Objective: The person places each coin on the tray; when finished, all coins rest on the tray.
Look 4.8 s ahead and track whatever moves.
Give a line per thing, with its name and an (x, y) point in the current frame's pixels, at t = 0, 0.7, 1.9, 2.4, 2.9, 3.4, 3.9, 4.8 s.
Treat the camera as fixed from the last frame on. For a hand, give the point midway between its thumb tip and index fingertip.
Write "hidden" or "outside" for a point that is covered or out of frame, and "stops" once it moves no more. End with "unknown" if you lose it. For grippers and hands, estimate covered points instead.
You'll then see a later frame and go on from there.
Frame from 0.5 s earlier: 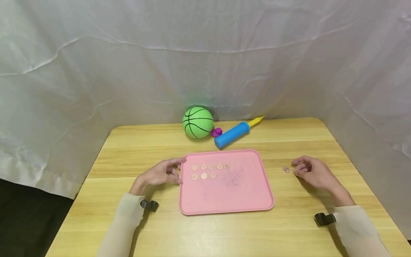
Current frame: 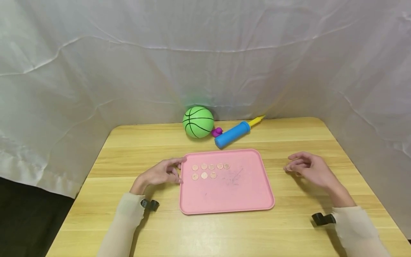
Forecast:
small gold coin: (286, 169) (266, 170) (224, 172) stops
right hand: (290, 161) (268, 162) (225, 169) (222, 169) (224, 169) (232, 164) (252, 159) (283, 159)

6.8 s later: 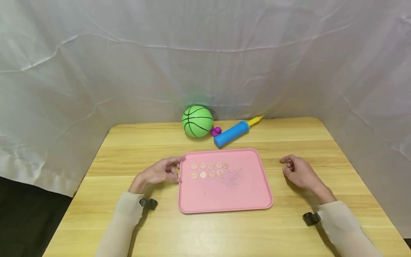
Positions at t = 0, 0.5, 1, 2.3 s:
small gold coin: (284, 168) (283, 167) (268, 164) (229, 168)
right hand: (282, 167) (281, 167) (269, 162) (230, 167)

